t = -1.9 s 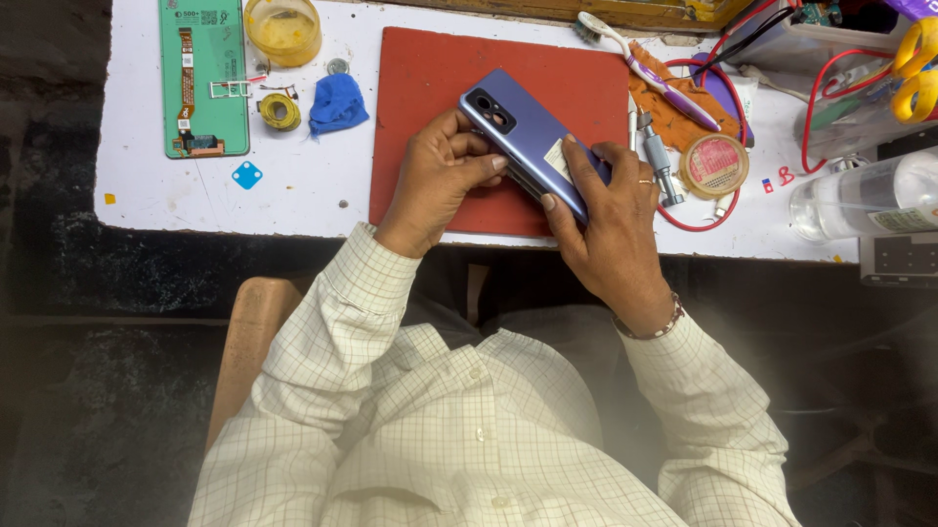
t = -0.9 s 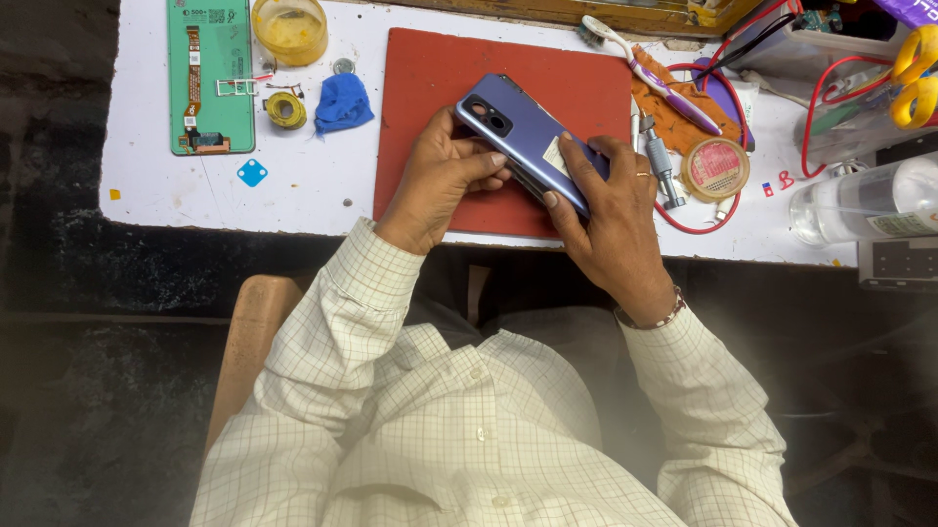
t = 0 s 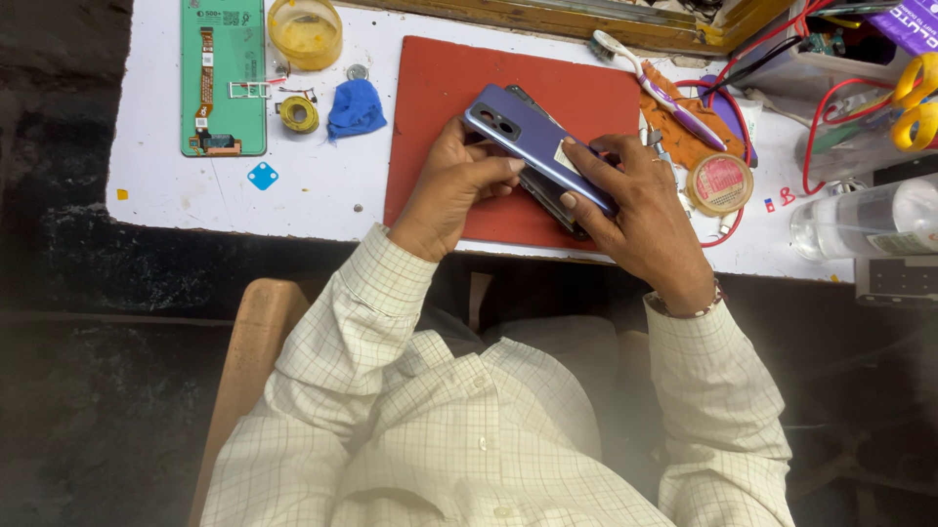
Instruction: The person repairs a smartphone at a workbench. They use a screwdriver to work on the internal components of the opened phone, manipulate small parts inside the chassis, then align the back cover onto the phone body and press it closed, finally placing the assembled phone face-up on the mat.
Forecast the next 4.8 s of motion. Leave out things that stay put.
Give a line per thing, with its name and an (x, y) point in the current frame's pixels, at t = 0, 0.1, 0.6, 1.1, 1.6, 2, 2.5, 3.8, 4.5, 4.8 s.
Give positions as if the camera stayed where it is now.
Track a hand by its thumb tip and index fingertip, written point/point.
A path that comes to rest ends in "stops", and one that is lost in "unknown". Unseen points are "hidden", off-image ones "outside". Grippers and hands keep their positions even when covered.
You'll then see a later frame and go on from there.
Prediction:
blue-purple phone back cover: (545, 148) (546, 148) (543, 149) (542, 149) (540, 149) (542, 151) (567, 134) (540, 150) stops
left hand: (514, 161)/(502, 121) (518, 160)/(498, 120) (520, 158)/(496, 122) (518, 160)/(496, 117) (517, 161)/(497, 117) (523, 157)/(509, 104) (557, 129)/(539, 88) (523, 166)/(505, 118) (518, 162)/(500, 119) (512, 154)/(512, 129)
right hand: (569, 200)/(568, 148) (568, 201)/(568, 150) (568, 201)/(566, 150) (567, 196)/(566, 148) (563, 197)/(563, 149) (571, 198)/(569, 150) (597, 170)/(595, 133) (565, 190)/(560, 147) stops

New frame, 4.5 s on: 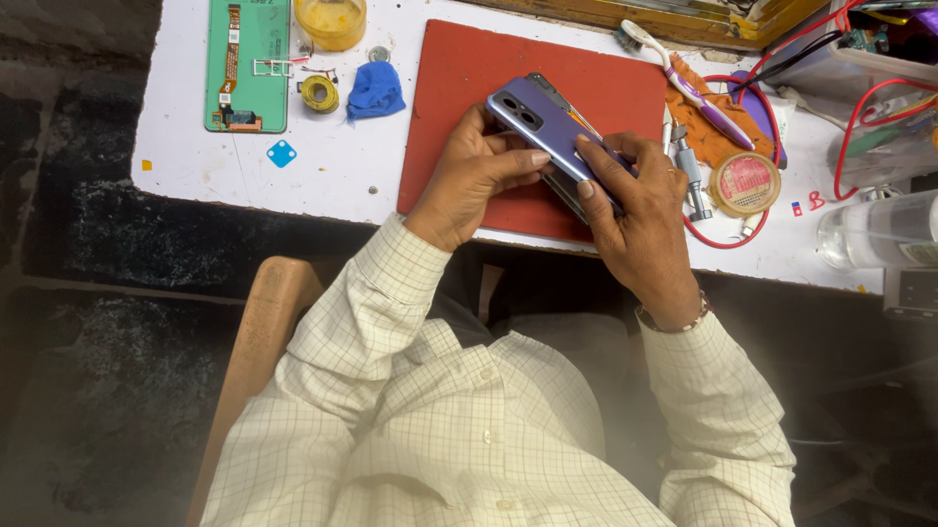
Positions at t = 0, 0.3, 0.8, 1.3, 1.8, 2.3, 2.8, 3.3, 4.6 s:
blue-purple phone back cover: (560, 142) (560, 141) (561, 140) (588, 129) (586, 133) (590, 131) (592, 132) (597, 130) (577, 142)
left hand: (536, 153)/(520, 109) (530, 144)/(532, 120) (533, 169)/(540, 142) (518, 167)/(522, 134) (532, 171)/(529, 155) (537, 167)/(521, 149) (538, 169)/(518, 155) (533, 172)/(522, 154) (540, 159)/(523, 112)
right hand: (583, 184)/(583, 141) (581, 183)/(583, 141) (583, 184)/(584, 141) (611, 174)/(611, 134) (612, 178)/(611, 137) (615, 177)/(613, 137) (617, 173)/(618, 135) (625, 176)/(625, 135) (597, 192)/(600, 148)

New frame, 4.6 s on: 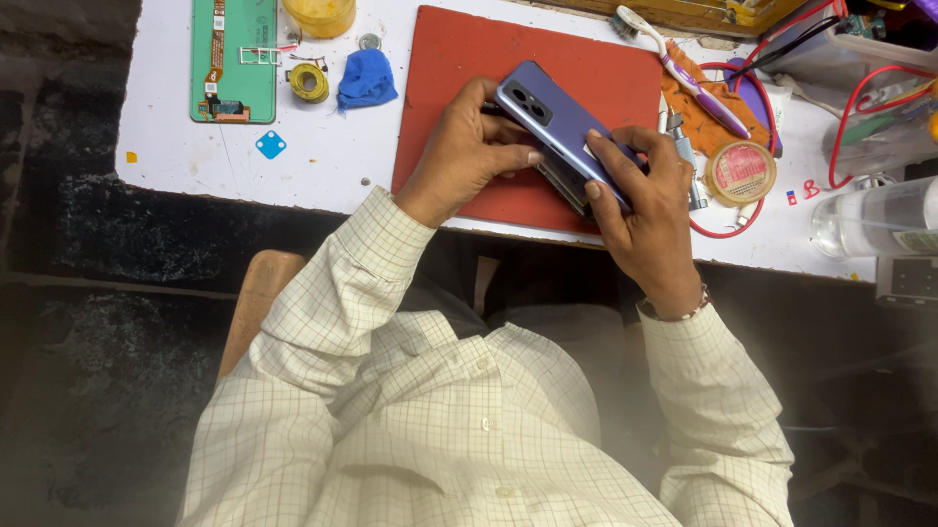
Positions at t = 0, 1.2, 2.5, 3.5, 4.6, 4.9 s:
blue-purple phone back cover: (572, 132) (568, 127) (569, 96) (554, 124) (545, 124) (545, 123)
left hand: (535, 149)/(517, 102) (543, 154)/(523, 58) (578, 102)/(545, 3) (535, 137)/(520, 58) (542, 141)/(495, 34) (542, 138)/(492, 33)
right hand: (591, 182)/(595, 137) (576, 163)/(572, 134) (582, 123)/(589, 105) (561, 150)/(559, 125) (554, 169)/(552, 101) (560, 168)/(554, 107)

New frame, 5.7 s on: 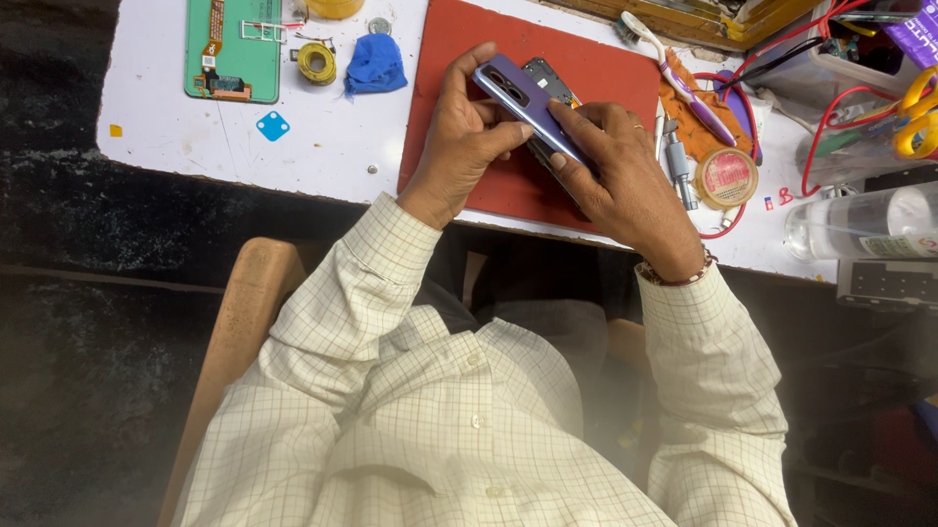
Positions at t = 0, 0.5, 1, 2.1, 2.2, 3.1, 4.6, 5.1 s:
blue-purple phone back cover: (541, 119) (542, 116) (542, 118) (708, 108) (695, 114) (674, 117) (679, 112) (679, 112)
opened phone body with exposed battery: (558, 97) (558, 97) (558, 97) (558, 97) (558, 97) (556, 147) (538, 149) (541, 148)
left hand: (532, 123)/(496, 32) (534, 120)/(498, 30) (527, 118)/(495, 31) (513, 145)/(521, 98) (496, 143)/(514, 99) (489, 168)/(510, 62) (486, 194)/(479, 102) (488, 189)/(488, 106)
right hand: (557, 158)/(557, 106) (561, 156)/(557, 107) (562, 155)/(556, 107) (757, 123)/(734, 117) (746, 117)/(729, 114) (721, 119)/(731, 95) (622, 194)/(629, 172) (576, 219)/(577, 200)

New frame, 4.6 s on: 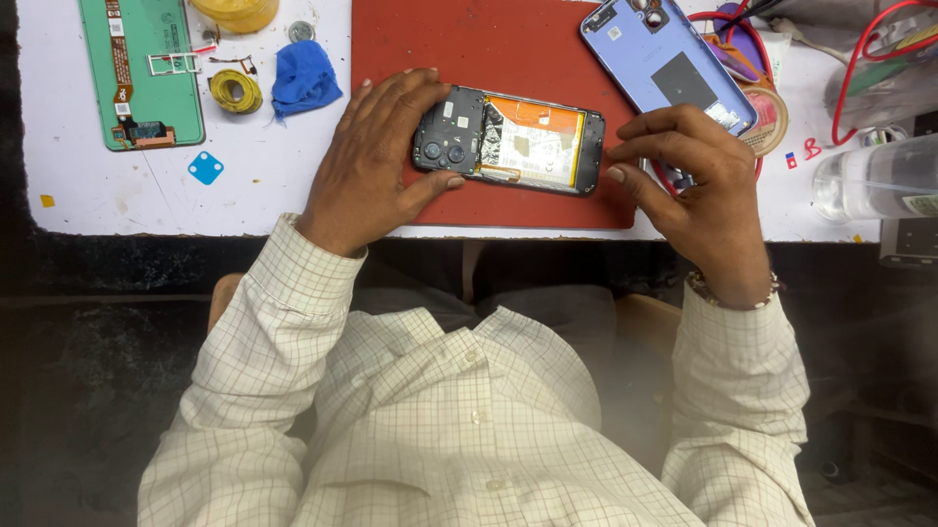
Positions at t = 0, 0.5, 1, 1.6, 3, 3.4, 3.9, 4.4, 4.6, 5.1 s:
blue-purple phone back cover: (667, 70) (667, 70) (667, 70) (667, 70) (658, 71) (667, 63) (669, 70) (666, 70) (657, 98) (657, 98)
small blue cloth: (305, 79) (305, 79) (311, 77) (334, 81) hidden hidden hidden hidden hidden outside
left hand: (465, 188)/(440, 89) (466, 183)/(450, 93) (352, 91)/(315, 66) (334, 85)/(325, 85) (142, 36)/(121, 25) (289, 78)/(280, 67) (442, 191)/(426, 106) (453, 189)/(448, 59) (452, 191)/(446, 71) (457, 178)/(459, 90)
right hand: (613, 173)/(617, 149) (565, 205)/(563, 186) (569, 199)/(563, 184) (569, 198)/(566, 183) (650, 146)/(719, 65) (627, 159)/(760, 41) (687, 128)/(747, 54) (700, 111)/(738, 55) (607, 155)/(645, 86) (584, 171)/(610, 90)

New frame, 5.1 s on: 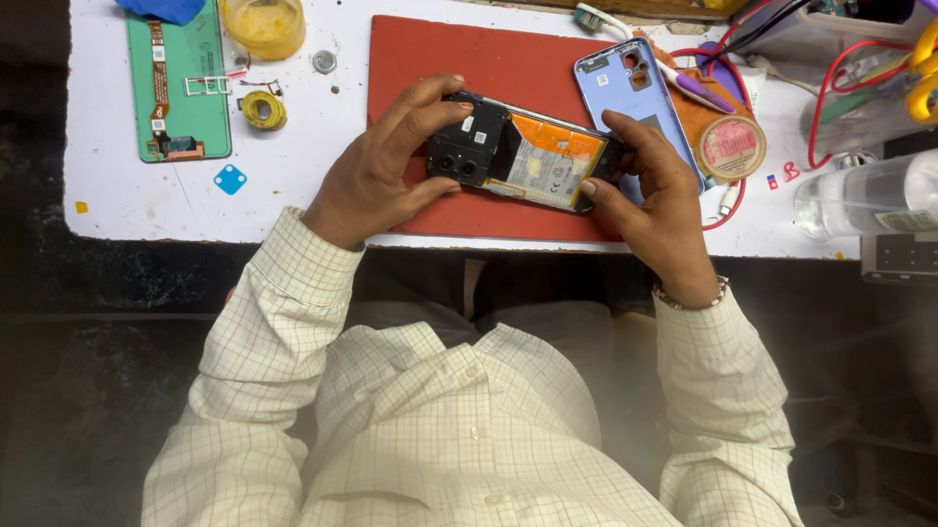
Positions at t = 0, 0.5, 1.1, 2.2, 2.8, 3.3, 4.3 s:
opened phone body with exposed battery: (525, 154) (538, 142) (518, 83) (624, 68) (648, 68) (651, 71) (667, 46)
left hand: (461, 195)/(466, 113) (462, 194)/(442, 87) (462, 89)/(465, 57) (513, 153)/(543, 103) (561, 131)/(614, 77) (557, 189)/(605, 146) (607, 139)/(617, 83)
right hand: (581, 190)/(604, 116) (626, 151)/(627, 106) (567, 136)/(593, 88) (569, 153)/(626, 85) (568, 159)/(646, 106) (572, 163)/(652, 109) (614, 117)/(665, 82)

